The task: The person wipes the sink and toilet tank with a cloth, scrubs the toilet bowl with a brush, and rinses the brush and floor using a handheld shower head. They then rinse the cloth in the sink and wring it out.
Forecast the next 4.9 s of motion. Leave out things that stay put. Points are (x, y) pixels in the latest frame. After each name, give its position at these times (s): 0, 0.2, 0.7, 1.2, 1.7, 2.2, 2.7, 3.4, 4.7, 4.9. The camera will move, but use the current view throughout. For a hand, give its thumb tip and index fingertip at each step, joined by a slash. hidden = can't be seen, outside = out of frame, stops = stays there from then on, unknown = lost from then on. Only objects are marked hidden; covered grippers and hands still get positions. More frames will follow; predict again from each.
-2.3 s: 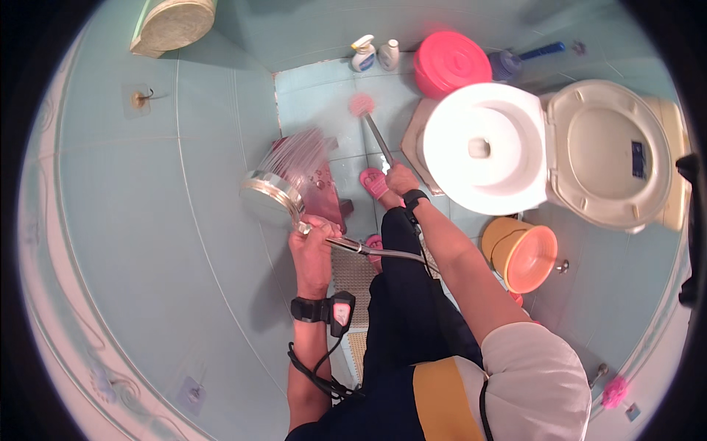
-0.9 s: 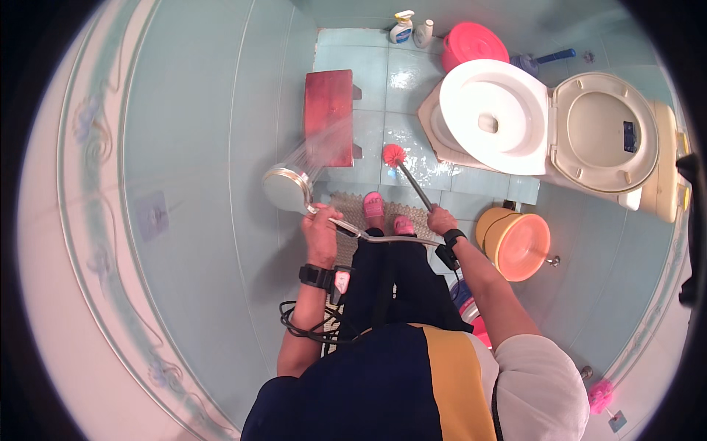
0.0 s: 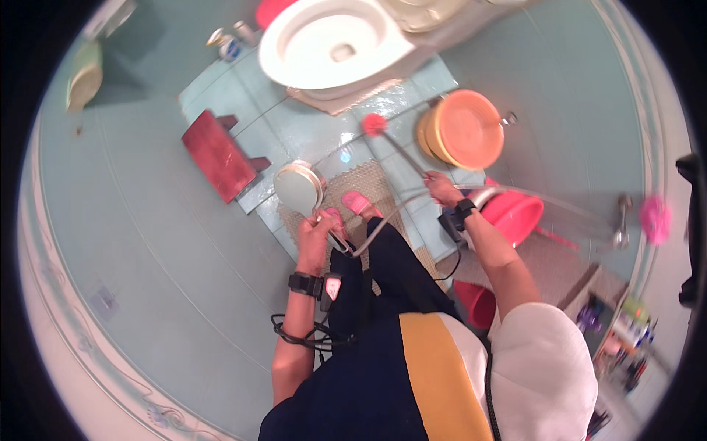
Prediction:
chrome handheld shower head with hose: (298, 189) (328, 180) (380, 189) (507, 251) (569, 283) (294, 135) (104, 177) (162, 6) (155, 29) (150, 28)
red long-handled toilet brush: (407, 157) (392, 187) (425, 233) (445, 320) (456, 343) (462, 292) (390, 101) outside outside outside
left hand: (333, 221)/(330, 220) (351, 225)/(349, 224) (378, 239)/(377, 237) (482, 286)/(466, 290) (538, 313)/(531, 313) (341, 178)/(340, 185) (142, 175)/(143, 182) (184, 21)/(179, 25) (167, 30)/(161, 38) (159, 26)/(157, 34)
right hand: (426, 180)/(424, 181) (415, 223)/(414, 224) (435, 279)/(435, 280) (447, 367)/(445, 365) (448, 388)/(447, 384) (494, 356)/(496, 336) (529, 279)/(514, 211) outside outside outside

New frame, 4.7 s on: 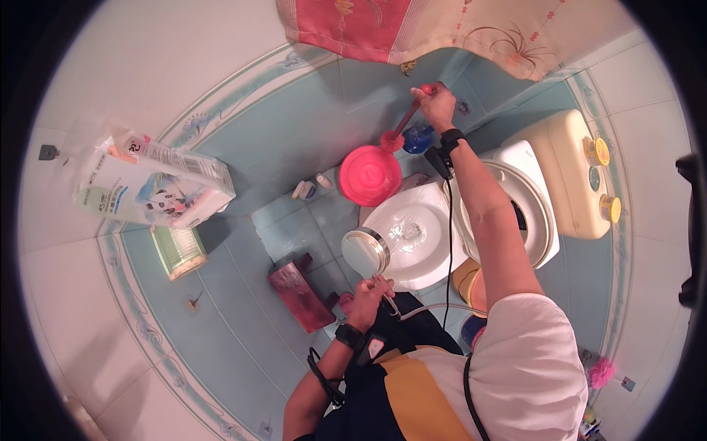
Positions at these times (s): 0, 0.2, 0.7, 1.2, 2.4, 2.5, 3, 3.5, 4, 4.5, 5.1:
chrome handheld shower head with hose: (365, 252) (364, 257) (358, 263) (369, 240) (383, 287) (384, 306) (488, 304) (530, 296) (557, 324) (567, 355) (537, 422)
left hand: (389, 281)/(387, 291) (390, 285)/(389, 293) (384, 289)/(385, 292) (389, 266)/(394, 281) (356, 273)/(363, 260) (378, 285)/(375, 269) (483, 310)/(490, 298) (526, 300)/(525, 302) (554, 327)/(549, 328) (564, 357)/(559, 359) (535, 424)/(530, 423)
right hand: (413, 90)/(427, 92) (407, 83)/(419, 85) (402, 77)/(411, 77) (430, 119)/(437, 109) (414, 325)/(414, 313) (414, 340)/(413, 327) (480, 332)/(487, 320) (545, 380)/(550, 380) (564, 370)/(571, 371) (550, 385)/(555, 383) (517, 422)/(522, 417)

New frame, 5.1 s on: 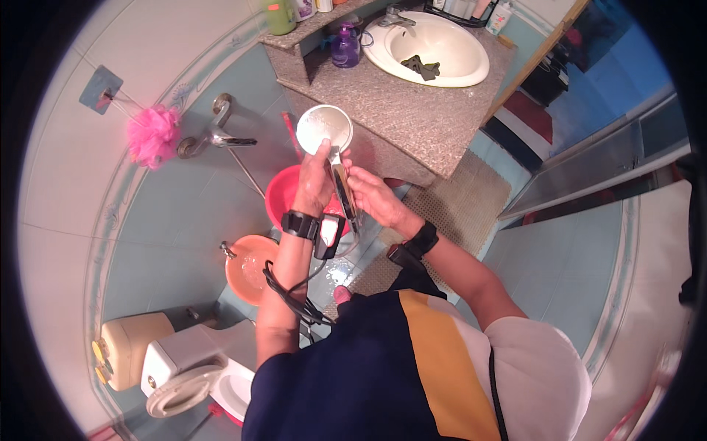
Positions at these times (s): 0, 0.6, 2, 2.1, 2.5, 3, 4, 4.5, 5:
chrome handheld shower head with hose: (325, 131) (407, 78) (495, 26) (506, 24) (509, 16) (478, 7) outside stops
dark green cloth: (421, 67) (421, 67) (421, 67) (421, 67) (421, 67) (420, 72) (402, 91) stops
left hand: (326, 140)/(341, 141) (413, 223)/(403, 218) (410, 141)/(407, 138) (412, 148)/(407, 140) (438, 88)/(431, 84) (425, 76)/(414, 66) (394, 23)/(382, 12) (390, 24)/(381, 13) (400, 30)/(391, 13)
right hand: (349, 181)/(339, 169) (423, 130)/(412, 117) (516, 62)/(503, 49) (519, 55)/(508, 45) (512, 44)/(503, 36) (492, 31)/(478, 27) (468, 11)/(455, 6) stops

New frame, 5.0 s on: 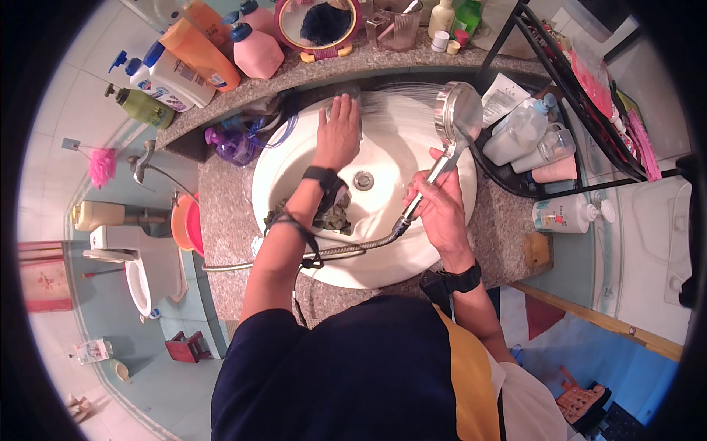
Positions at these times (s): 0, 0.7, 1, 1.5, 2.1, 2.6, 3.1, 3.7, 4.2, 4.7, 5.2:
chrome handheld shower head with hose: (458, 112) (442, 121) (413, 122) (487, 151) (520, 209) (531, 232) (546, 256) (537, 241) (513, 250) (372, 283) (298, 261)
left hand: (352, 133)/(354, 100) (368, 159)/(360, 123) (368, 154)/(363, 121) (454, 168)/(447, 141) (472, 209)/(479, 177) (490, 227)/(501, 201) (492, 245)/(503, 230) (478, 256)/(490, 236) (441, 286)/(460, 264) (364, 324)/(364, 295) (270, 291)/(242, 276)
right hand: (426, 180)/(430, 154) (416, 183)/(420, 160) (397, 193)/(401, 165) (451, 205)/(461, 181) (478, 249)/(490, 230) (487, 268)/(499, 250) (503, 283)/(515, 268) (495, 280)/(504, 259) (475, 295)/(482, 270) (370, 337)/(370, 311) (311, 324)/(308, 291)

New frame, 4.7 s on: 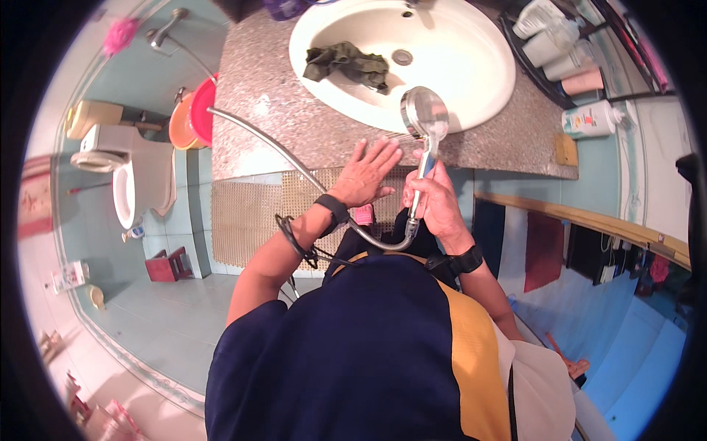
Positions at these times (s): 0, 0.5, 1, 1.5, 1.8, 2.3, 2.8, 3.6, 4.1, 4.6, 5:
chrome handheld shower head with hose: (424, 114) (370, 38) outside outside outside outside outside outside (270, 52) (418, 38) (502, 33)
dark green cloth: (347, 65) (347, 65) (347, 65) (347, 65) (347, 65) (347, 65) (347, 65) (347, 65) (347, 65) (360, 67) (365, 72)
purple pump bottle: (284, 8) (284, 8) (284, 8) (284, 8) (284, 8) outside outside (251, 8) stops
left hand: (392, 192)/(399, 151) (283, 151)/(252, 135) (314, 143)/(288, 126) (214, 156)/(217, 170) (228, 99)/(225, 109) (286, 5)/outside (273, 1)/outside (301, 58)/(292, 44) (275, 92)/(267, 68) (334, 75)/(331, 49) (377, 85)/(380, 81)
right hand: (415, 180)/(414, 155) (359, 125)/(361, 92) (371, 37)/(373, 12) (320, 41)/(323, 26) (313, 36)/(325, 21) (298, 28)/(308, 11) (303, 39)/(311, 24) (308, 41)/(317, 29) (257, 108)/(264, 92) (379, 85)/(390, 70) (463, 72)/(467, 56)

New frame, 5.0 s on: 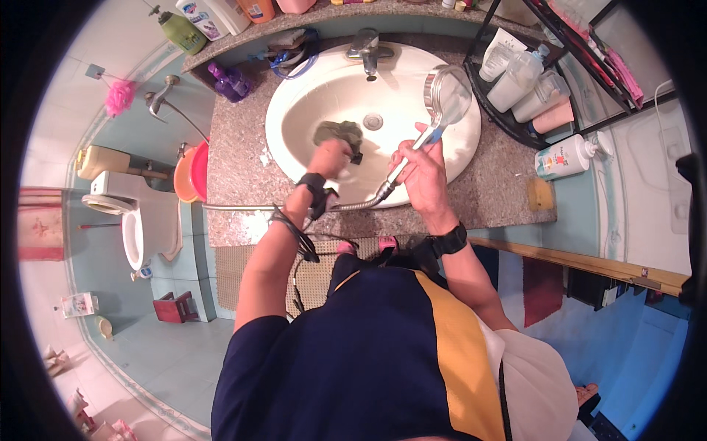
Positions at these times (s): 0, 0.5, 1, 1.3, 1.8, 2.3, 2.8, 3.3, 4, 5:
chrome handheld shower head with hose: (447, 95) (445, 33) (457, 97) (401, 144) (496, 165) (359, 123) (345, 66) (317, 98) (350, 122) (322, 98)
dark green cloth: (339, 139) (369, 150) (367, 153) (367, 149) (314, 132) (342, 148) (342, 135) stops
left hand: (345, 156)/(349, 151) (333, 174)/(337, 168) (338, 171)/(341, 167) (363, 161)/(363, 156) (264, 103)/(266, 103) (338, 143)/(343, 136) (282, 232)/(280, 225) (212, 180)/(214, 175) (168, 118)/(175, 116) (275, 146)/(281, 143)
right hand: (408, 148)/(416, 127) (405, 86)/(413, 66) (421, 146)/(431, 126) (381, 209)/(385, 184) (446, 197)/(462, 180) (353, 196)/(353, 170) (326, 124)/(334, 101) (302, 124)/(303, 118) (326, 146)/(333, 141) (304, 136)/(308, 133)

